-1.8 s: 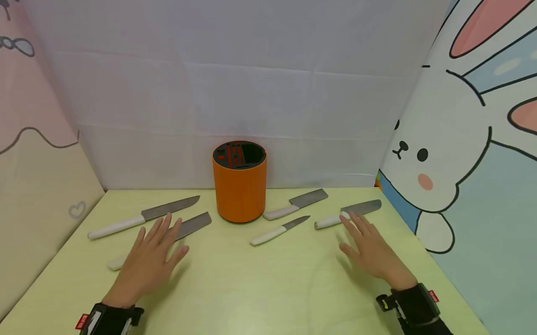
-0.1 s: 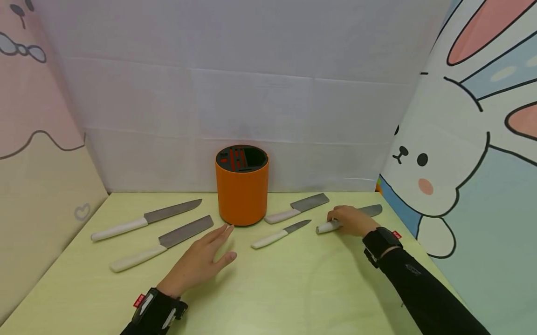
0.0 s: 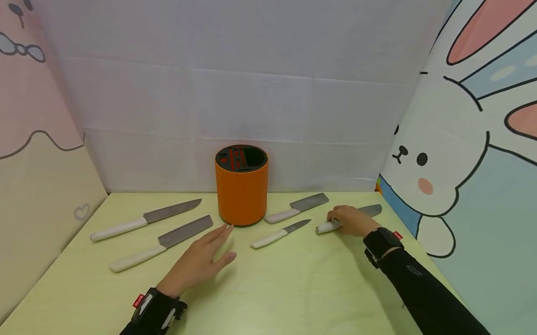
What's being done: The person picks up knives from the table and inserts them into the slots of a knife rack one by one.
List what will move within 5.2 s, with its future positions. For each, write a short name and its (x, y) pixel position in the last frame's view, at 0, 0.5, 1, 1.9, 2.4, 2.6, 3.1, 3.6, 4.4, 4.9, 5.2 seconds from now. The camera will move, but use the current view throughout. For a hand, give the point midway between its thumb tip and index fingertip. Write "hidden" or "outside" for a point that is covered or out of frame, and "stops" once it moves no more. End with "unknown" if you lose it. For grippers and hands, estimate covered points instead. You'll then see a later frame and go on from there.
white-handled kitchen knife: (349, 218) (344, 218) (333, 214) (323, 206) (309, 209) (300, 209) (287, 211) (275, 215) (273, 219) stops
right hand: (332, 227) (327, 223) (321, 214) (313, 202) (302, 201) (295, 201) (283, 198) (273, 201) (271, 204) stops

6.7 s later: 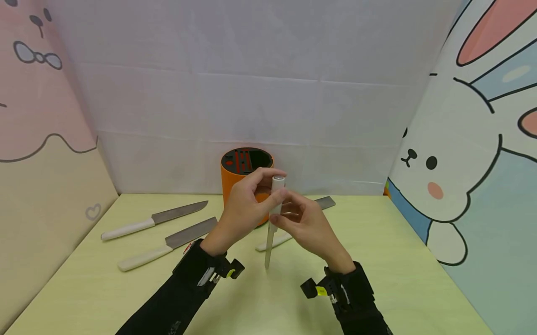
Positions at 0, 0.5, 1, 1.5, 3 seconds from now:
white-handled kitchen knife: (273, 221) (272, 220) (272, 220) (271, 217) (264, 145)
left hand: (284, 183) (282, 186) (282, 186) (281, 181) (272, 93)
right hand: (270, 207) (270, 206) (269, 207) (269, 206) (286, 201)

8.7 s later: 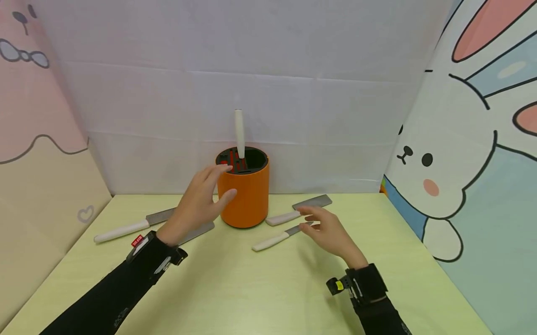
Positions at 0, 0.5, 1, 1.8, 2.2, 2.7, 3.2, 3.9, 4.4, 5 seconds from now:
small white-handled paring knife: (283, 235) (283, 235) (283, 235) (283, 235) (283, 235) (281, 237) (282, 236) (283, 231) (282, 224) (275, 219)
left hand: (233, 180) (230, 216) (231, 228) (233, 232) (234, 233) unknown
right hand: (297, 218) (297, 218) (297, 219) (281, 233) (274, 238) (274, 241) (273, 241) (275, 232) (274, 224) (269, 215)

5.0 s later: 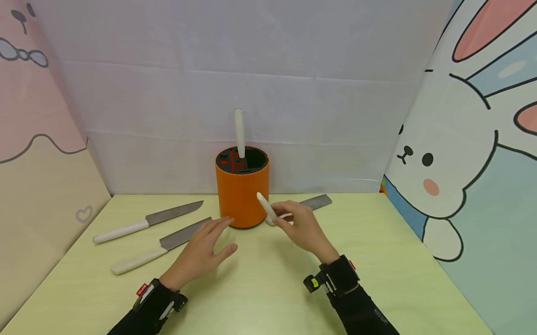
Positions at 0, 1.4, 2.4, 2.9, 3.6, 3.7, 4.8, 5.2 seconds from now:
small white-handled paring knife: (275, 219) (267, 213) (266, 212) (263, 215) (264, 213) (264, 213) (251, 171) (245, 148)
left hand: (234, 232) (236, 233) (251, 198) (265, 185) (268, 189) (268, 189) (253, 142) (247, 116)

